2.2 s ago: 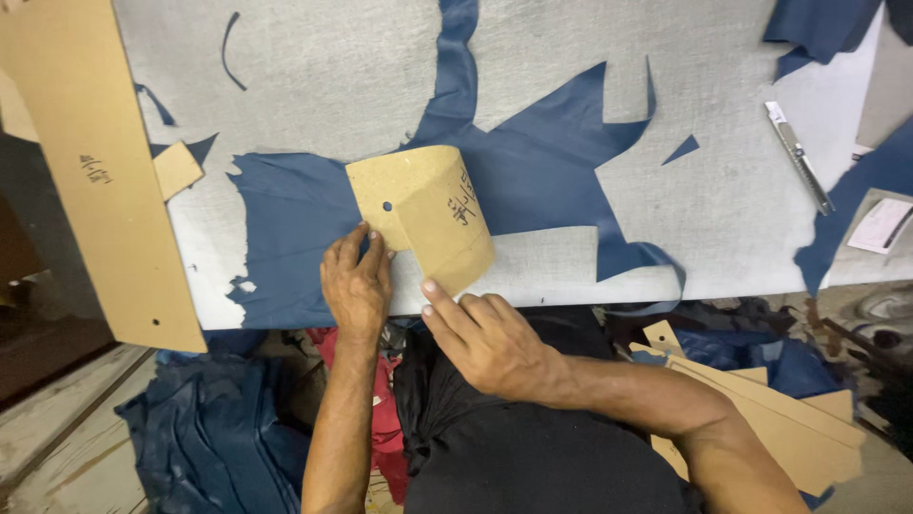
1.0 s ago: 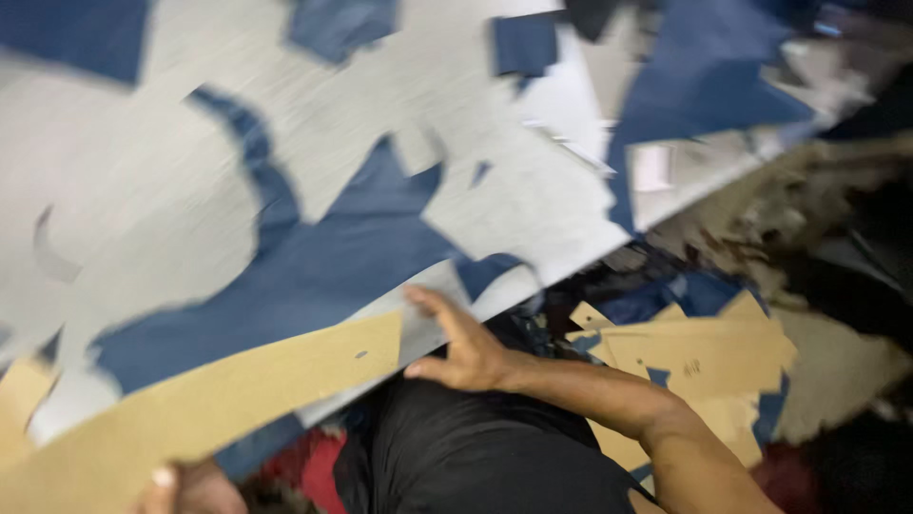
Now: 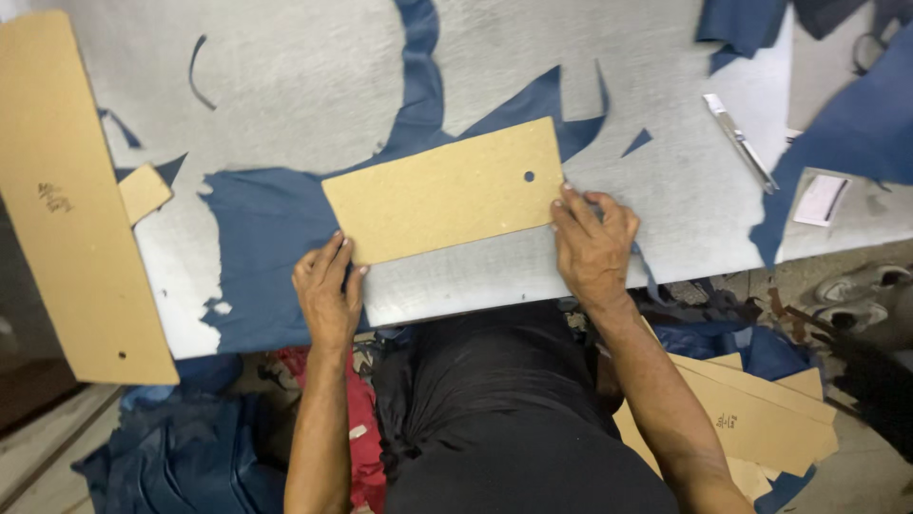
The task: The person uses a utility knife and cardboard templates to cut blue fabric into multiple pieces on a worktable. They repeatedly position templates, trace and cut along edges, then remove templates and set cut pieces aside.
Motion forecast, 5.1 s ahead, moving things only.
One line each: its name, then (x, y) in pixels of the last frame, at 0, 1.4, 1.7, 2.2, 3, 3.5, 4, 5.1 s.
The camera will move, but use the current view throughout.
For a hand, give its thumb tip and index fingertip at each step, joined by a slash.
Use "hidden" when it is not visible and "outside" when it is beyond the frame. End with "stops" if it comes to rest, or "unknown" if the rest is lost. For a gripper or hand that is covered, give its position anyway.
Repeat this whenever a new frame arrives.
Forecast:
wide rectangular cardboard template: (445, 193) (492, 181) (506, 190) (495, 194) (416, 234) (410, 258) (391, 267) (421, 222)
metal utility knife: (740, 143) (740, 143) (740, 143) (740, 143) (662, 143) (344, 235) (418, 209) (578, 254)
left hand: (365, 270)/(347, 243) (382, 271)/(366, 252) (384, 281)/(367, 268) (376, 291)/(355, 275) (417, 299)/(380, 273) (426, 297)/(343, 258) (415, 299)/(326, 258) (510, 219)/(506, 172)
right hand: (557, 222)/(558, 203) (571, 217)/(577, 199) (601, 223)/(592, 205) (609, 219)/(600, 205) (658, 155)/(657, 138) (336, 247)/(318, 239) (427, 221)/(399, 204) (563, 272)/(568, 265)

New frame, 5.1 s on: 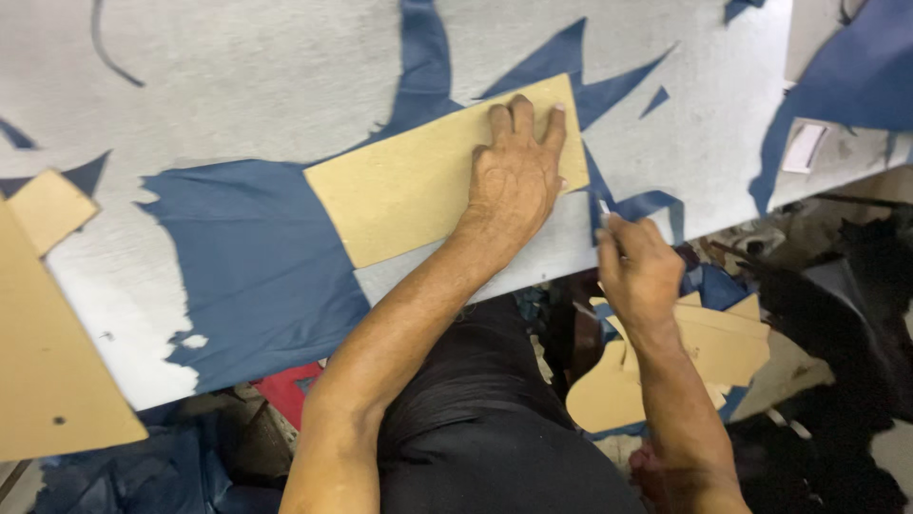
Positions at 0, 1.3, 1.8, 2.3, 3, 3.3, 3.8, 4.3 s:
wide rectangular cardboard template: (449, 174) (464, 180) (473, 162) (513, 199) (806, 418) stops
metal utility knife: (611, 220) (455, 273) (668, 180) (592, 212) (724, 433) (739, 293) (552, 210) (557, 118)
blue leather panel with pale underside: hidden hidden hidden outside outside outside (375, 180) (431, 151)
left hand: (553, 177)/(554, 122) (374, 201)/(444, 149) (373, 197)/(434, 136) (422, 213)/(438, 159) outside outside (342, 266)/(285, 245) (375, 166)/(354, 125)
right hand: (605, 238)/(613, 231) (417, 285)/(400, 266) (650, 189)/(634, 175) (590, 196)/(583, 186) (786, 417)/(786, 409) (736, 280)/(745, 267) (533, 193)/(540, 152) (541, 136)/(580, 89)

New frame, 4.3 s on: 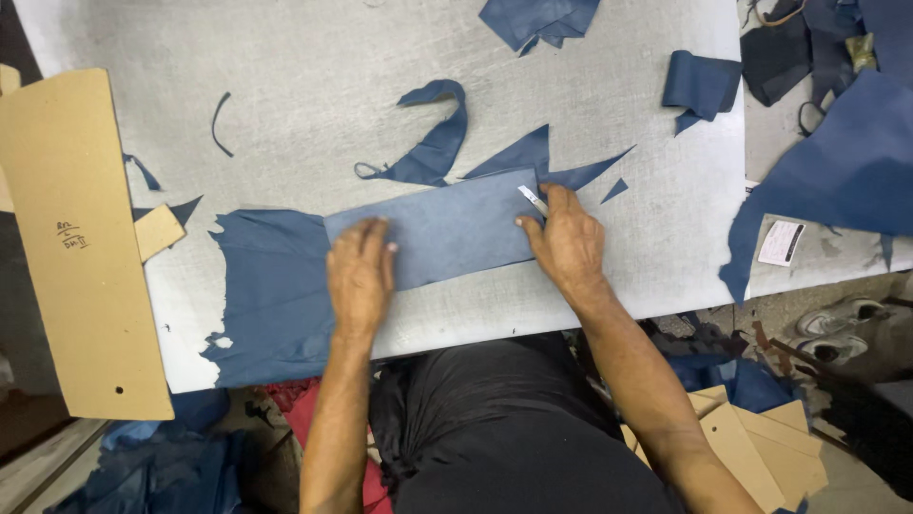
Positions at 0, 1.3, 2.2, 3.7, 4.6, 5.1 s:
metal utility knife: (539, 206) hidden (604, 339) (613, 217) (618, 202) (630, 205)
large ragged blue leather piece: (274, 293) (274, 293) (274, 293) (408, 189) (424, 180) (435, 195)
blue leather panel with pale underside: (442, 231) outside stops
zigzag pointed blue leather offcut: (549, 164) (549, 164) (594, 387) hidden hidden hidden
left hand: (391, 241)/(377, 211) outside (532, 418)/(545, 391) (329, 92)/(304, 68) (329, 290)/(319, 288) (442, 223)/(390, 184)
right hand: (522, 219)/(550, 184) outside (607, 348)/(601, 341) (571, 211)/(596, 210) (601, 203)/(615, 188) (611, 205)/(616, 201)

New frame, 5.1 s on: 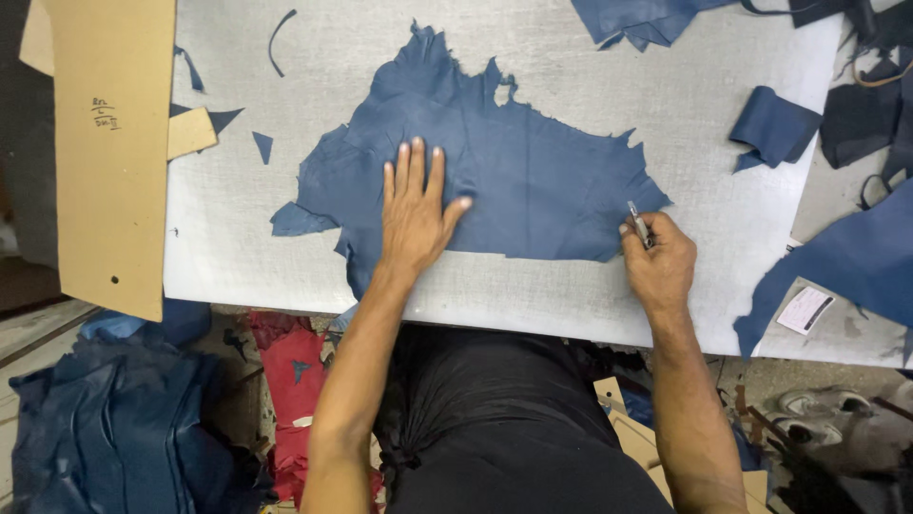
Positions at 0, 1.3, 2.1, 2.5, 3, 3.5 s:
metal utility knife: (642, 230) (679, 238) (677, 236) (656, 263) (677, 237) (709, 223)
large ragged blue leather piece: (471, 171) (512, 195) (512, 195) (481, 209) (484, 193) (491, 200)
large long cardboard template: (111, 128) (193, 177) outside outside stops
small plain cardboard strip: (190, 133) (190, 133) (190, 133) (190, 133) (158, 146) (308, 232)
dark blue triangular leather scrap: (220, 120) (220, 120) (220, 120) (220, 120) (142, 118) (195, 129)
left hand: (472, 198)/(434, 150) (230, 238)/(175, 191) outside (163, 115)/(168, 84) (139, 176)/(125, 160) (293, 239)/(327, 214)
right hand: (625, 225)/(630, 223) (676, 252)/(676, 249) (678, 233)/(679, 227) (658, 251)/(673, 247) (670, 227)/(690, 227) (685, 222)/(681, 229)

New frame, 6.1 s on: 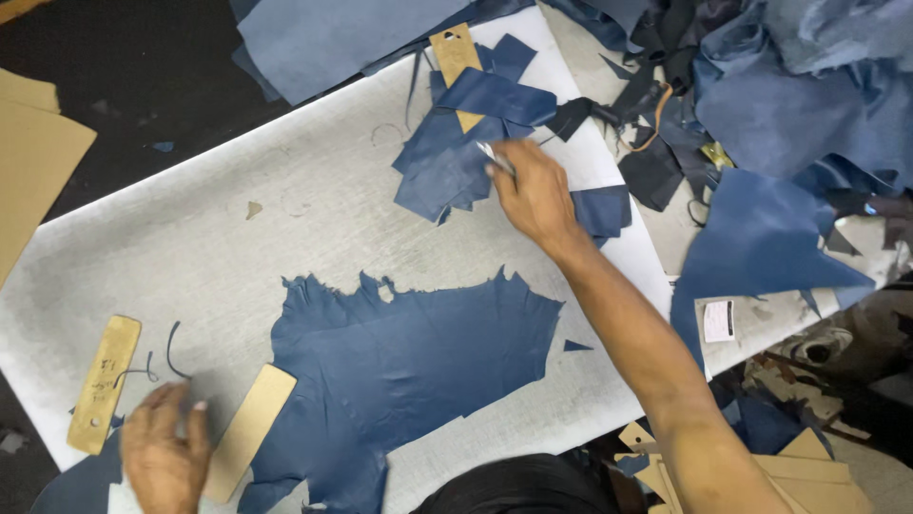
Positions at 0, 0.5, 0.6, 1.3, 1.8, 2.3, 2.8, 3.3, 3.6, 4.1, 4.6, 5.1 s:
metal utility knife: (502, 163) hidden hidden hidden (597, 257) (528, 294) (526, 294) (407, 292) (364, 286) (494, 260) (456, 266) (393, 335)
small yellow template with hole: (461, 74) (488, 107) (494, 114) (542, 172) (507, 229) (380, 280) (378, 301) (370, 305) (381, 299) (380, 309) (386, 285) (398, 288)
left hand: (197, 405)/(181, 387) (269, 449)/(266, 427) (269, 454)/(265, 433) (224, 474)/(216, 459) (251, 456)/(242, 441) (415, 353)/(391, 312) (430, 353)/(398, 307) (422, 361)/(384, 310) (424, 357)/(389, 314) (421, 351)/(403, 310) (435, 306)/(434, 261) (400, 278)/(400, 277)
right hand: (498, 170)/(499, 154) (464, 122)/(475, 108) (482, 120)/(493, 108) (589, 165)/(575, 166) (558, 231)/(574, 197) (517, 294)/(525, 266) (524, 298)/(520, 278) (411, 288)/(398, 282) (350, 304)/(329, 289) (477, 270)/(452, 258) (454, 278)/(458, 271) (390, 341)/(394, 334)

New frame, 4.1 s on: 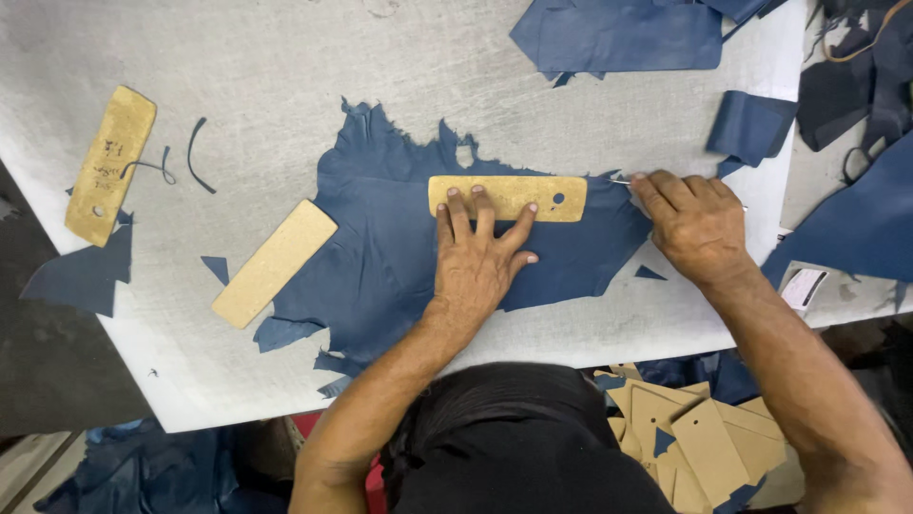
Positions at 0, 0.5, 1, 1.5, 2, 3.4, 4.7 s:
metal utility knife: (678, 193) (607, 178) (516, 235) (454, 197) (577, 214) (517, 206) (584, 167)
small yellow template with hole: (506, 198) (523, 172) (526, 178) (536, 174) (535, 176) (540, 177) (506, 173)
left hand: (533, 261)/(530, 208) (567, 217)/(590, 164) (535, 168)/(530, 165) (547, 162)/(529, 157) (513, 160)/(556, 155) (508, 175)/(550, 167) (466, 179)/(556, 164)
right hand: (644, 196)/(625, 170) (599, 191)/(606, 184) (511, 240)/(517, 233) (451, 202)/(455, 196) (573, 211)/(590, 190) (495, 205)/(484, 190) (576, 180)/(582, 168)

